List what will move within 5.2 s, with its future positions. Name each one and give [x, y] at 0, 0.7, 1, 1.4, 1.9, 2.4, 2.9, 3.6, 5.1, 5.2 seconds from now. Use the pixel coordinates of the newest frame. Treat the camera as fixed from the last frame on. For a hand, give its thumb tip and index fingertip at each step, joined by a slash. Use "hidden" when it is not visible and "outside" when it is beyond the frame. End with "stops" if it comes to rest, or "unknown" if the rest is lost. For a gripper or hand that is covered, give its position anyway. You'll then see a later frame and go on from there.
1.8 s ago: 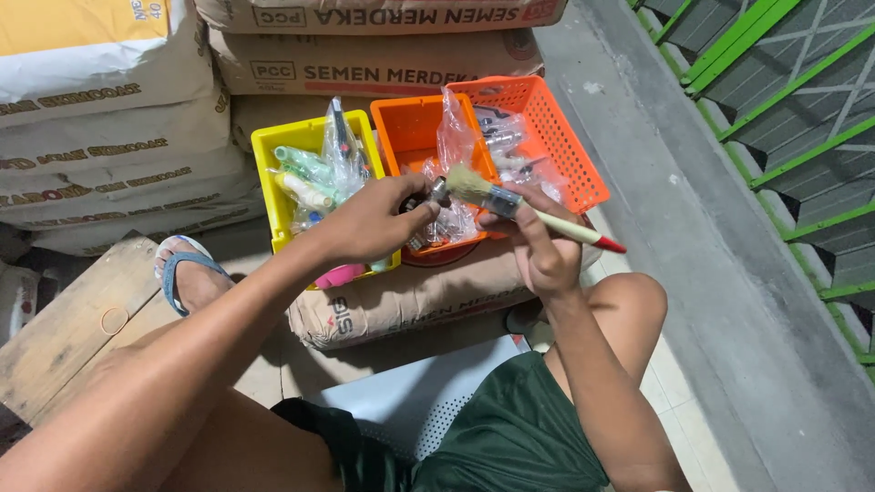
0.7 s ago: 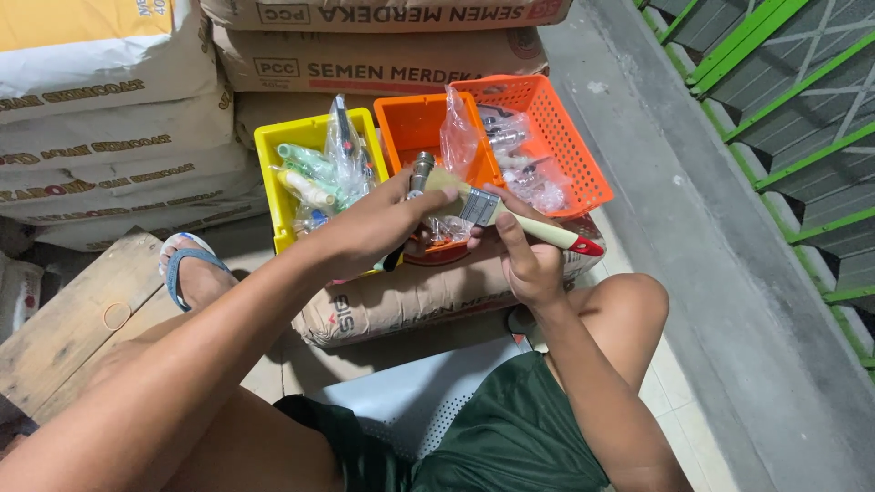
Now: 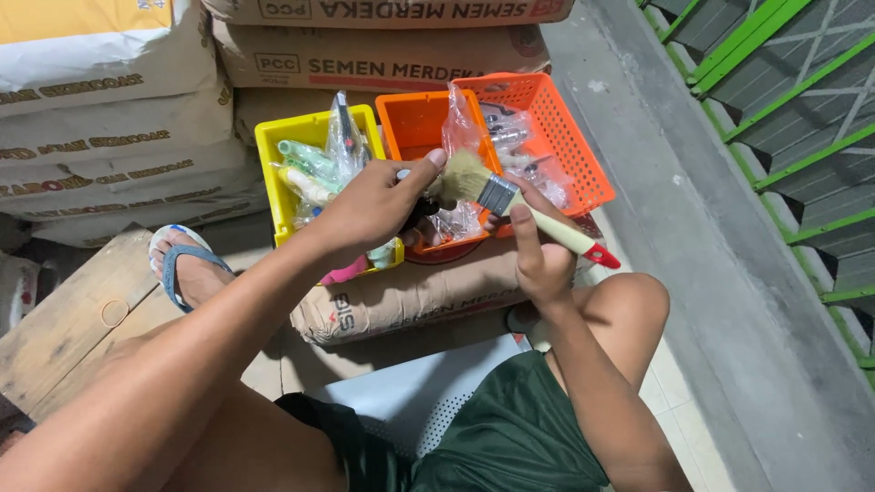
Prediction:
paintbrush with red-tipped cream handle: [529, 215] [514, 226] [494, 256] [490, 267] [499, 252] [524, 225] [519, 230] [523, 247] [512, 472] [524, 464]
metal faucet with black lever: [418, 197] [414, 194] [418, 187] [424, 188] [425, 185] [416, 199] [413, 195] [427, 180] [436, 198] [437, 198]
left hand: [437, 154]/[442, 202] [431, 148]/[434, 207] [420, 152]/[423, 205] [426, 157]/[426, 196] [431, 157]/[435, 192] [428, 158]/[427, 210] [421, 154]/[419, 205] [417, 172]/[422, 150] [440, 197]/[429, 170] [443, 203]/[430, 170]
right hand: [527, 203]/[522, 173] [494, 226]/[492, 194] [477, 248]/[464, 220] [464, 258]/[451, 233] [483, 245]/[473, 221] [513, 216]/[505, 185] [508, 222]/[502, 193] [516, 240]/[502, 206] [604, 391]/[529, 412] [613, 357]/[519, 384]

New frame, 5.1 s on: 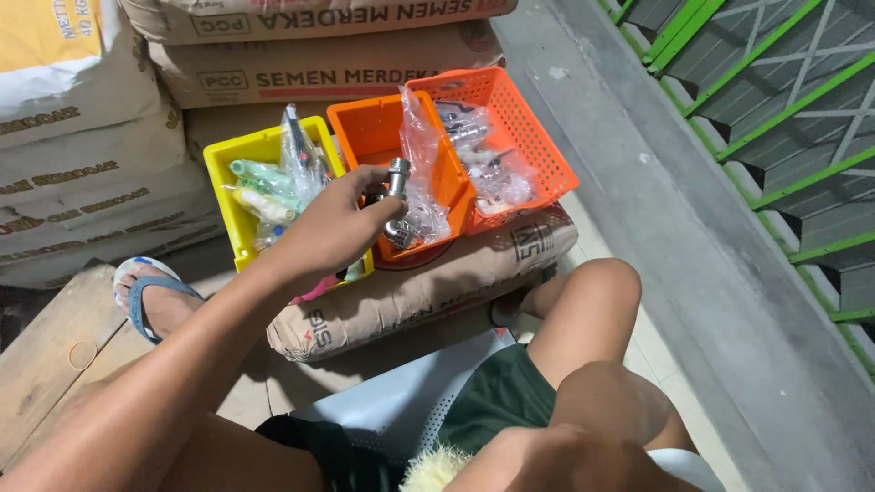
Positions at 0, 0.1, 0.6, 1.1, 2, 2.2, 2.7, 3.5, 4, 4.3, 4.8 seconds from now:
paintbrush with red-tipped cream handle: [472, 473] [480, 464] [536, 193] [538, 180] [495, 215] [477, 242] [457, 264] [436, 300] [462, 261] [496, 220] [495, 210]
metal faucet with black lever: [394, 201] [395, 201] [386, 195] [404, 195] [389, 186] [392, 168] [368, 150] [367, 152] [395, 179] [402, 176] [409, 197]
left hand: [396, 199]/[386, 173] [400, 205]/[387, 173] [400, 233]/[380, 159] [402, 158]/[412, 192] [359, 140]/[376, 199] [358, 136]/[383, 201] [330, 140]/[365, 185] [330, 121]/[364, 184] [368, 133]/[364, 205] [377, 144]/[386, 216] [394, 161]/[398, 210]
right hand: [551, 380]/[491, 408] [556, 346]/[476, 382] [556, 167]/[484, 187] [519, 158]/[500, 152] [473, 218]/[476, 165] [457, 247]/[458, 199] [427, 269]/[417, 238] [411, 306]/[393, 281] [426, 258]/[426, 233] [483, 202]/[460, 182] [460, 198]/[441, 186]

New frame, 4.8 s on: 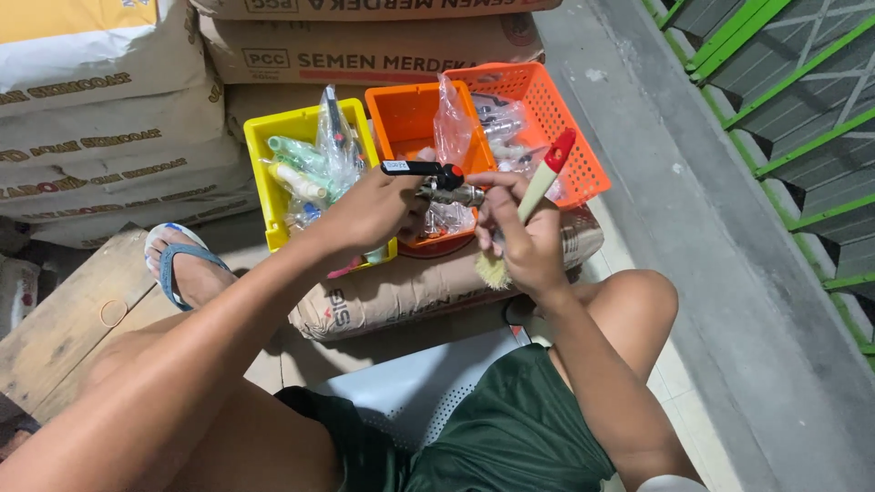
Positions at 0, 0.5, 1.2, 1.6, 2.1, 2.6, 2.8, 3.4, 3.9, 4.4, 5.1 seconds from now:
paintbrush with red-tipped cream handle: [525, 208] [511, 214] [497, 224] [563, 188] [524, 197] [526, 198] [511, 226] [490, 256] [482, 235] [510, 217] [513, 210]
metal faucet with black lever: [440, 187] [467, 176] [438, 162] [421, 151] [423, 160] [429, 173] [416, 183] [419, 157] [408, 164] [414, 196] [417, 204]
left hand: [428, 151]/[428, 199] [451, 159]/[456, 224] [445, 177]/[433, 212] [421, 181]/[414, 168] [412, 189]/[415, 166] [415, 197]/[410, 181] [415, 198]/[407, 180] [405, 136]/[408, 171] [398, 136]/[416, 181] [392, 151]/[413, 187] [408, 144]/[414, 193]
right hand: [491, 192]/[473, 179] [475, 205]/[462, 213] [484, 205]/[449, 191] [547, 155]/[514, 157] [504, 193]/[515, 152] [508, 189]/[520, 150] [494, 221]/[499, 182] [475, 266]/[483, 224] [471, 237]/[485, 207] [507, 210]/[500, 168] [513, 202]/[492, 179]

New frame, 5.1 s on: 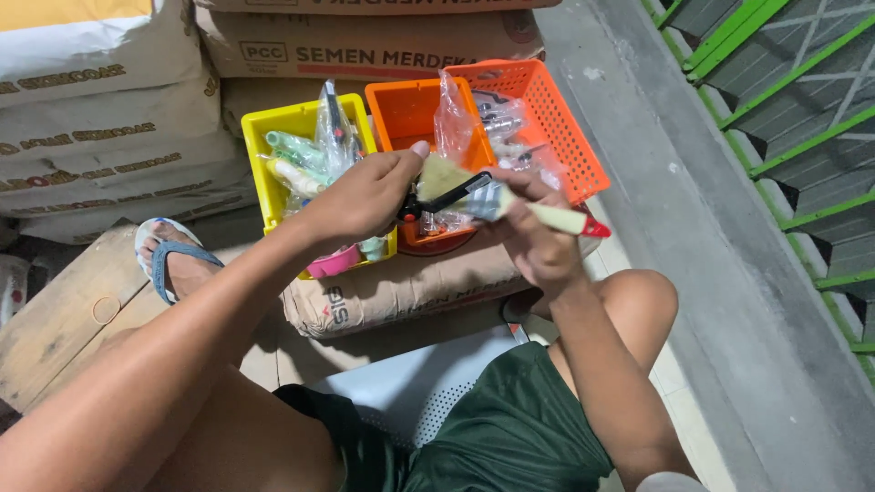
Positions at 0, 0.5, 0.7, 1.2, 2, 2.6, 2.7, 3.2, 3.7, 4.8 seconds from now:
paintbrush with red-tipped cream handle: [515, 208] [552, 193] [521, 204] [495, 205] [415, 195] [381, 107] [379, 115] [364, 140] [336, 132] [330, 148]
metal faucet with black lever: [418, 201] [430, 203] [427, 194] [455, 170] [456, 187] [456, 193] [450, 198] [445, 223] [505, 160] [473, 147]
clear plastic bag: [453, 116] [453, 116] [453, 116] [453, 116] [453, 116] [453, 116] [453, 116] [453, 116] [453, 116] [425, 122]
left hand: [410, 140]/[415, 190] [422, 152]/[421, 200] [422, 137]/[420, 191] [456, 154]/[448, 196] [460, 176]/[449, 209] [385, 110]/outside [386, 116]/outside [384, 147]/[388, 139] [355, 131]/[340, 116] [393, 149]/[377, 100]
right hand: [516, 199]/[494, 176] [565, 188]/[531, 155] [517, 203]/[496, 168] [495, 195]/[481, 205] [478, 198]/[468, 184] [481, 189]/[468, 204] [479, 193]/[465, 206] [487, 185]/[481, 204] [522, 84]/[493, 95] [439, 135]/[445, 127]

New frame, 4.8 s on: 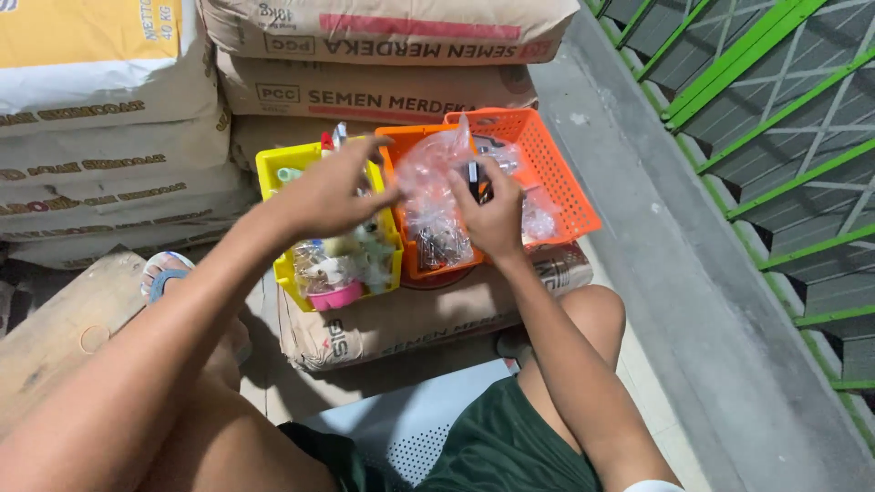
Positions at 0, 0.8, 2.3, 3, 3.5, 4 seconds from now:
metal faucet with black lever: [477, 187] [505, 249] [491, 250] [472, 254] [492, 224] [492, 192]
clear plastic bag: [435, 164] [465, 197] [429, 166] [424, 154] [451, 163] [452, 141]
left hand: [405, 188]/[391, 142] [422, 208]/[430, 206] [412, 176]/[401, 166] [387, 147]/[396, 153] [462, 220]/[463, 200] [454, 211]/[455, 197]
right hand: [445, 176]/[452, 169] [499, 202]/[505, 167] [476, 205]/[467, 211] [467, 233]/[440, 224] [497, 215]/[480, 197] [502, 191]/[490, 192]

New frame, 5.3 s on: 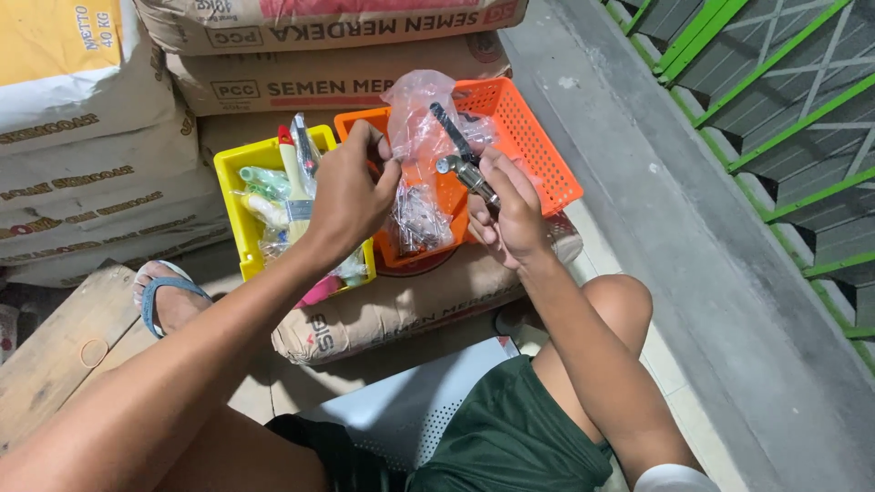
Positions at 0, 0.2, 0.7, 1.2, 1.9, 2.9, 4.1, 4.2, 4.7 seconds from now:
metal faucet with black lever: [465, 165] [460, 162] [441, 181] [444, 182] [451, 195] hidden [459, 171] [451, 173] [434, 197]
clear plastic bag: [420, 112] [414, 125] [391, 148] [387, 153] [363, 148] [356, 166] [427, 151] [419, 164] [423, 197]
left hand: [395, 165]/[387, 157] [417, 181]/[412, 177] [440, 193]/[431, 190] [431, 213]/[426, 204] [441, 212]/[436, 208] [464, 210]/[458, 208] [346, 89]/[375, 133] [384, 103]/[400, 126] [428, 185]/[422, 156]
right hand: [487, 163]/[473, 146] [481, 165]/[476, 148] [454, 182]/[450, 166] [454, 185]/[439, 169] [457, 184]/[438, 177] [425, 205]/[419, 202] [487, 178]/[477, 181] [476, 170]/[463, 165] [467, 182]/[439, 163]

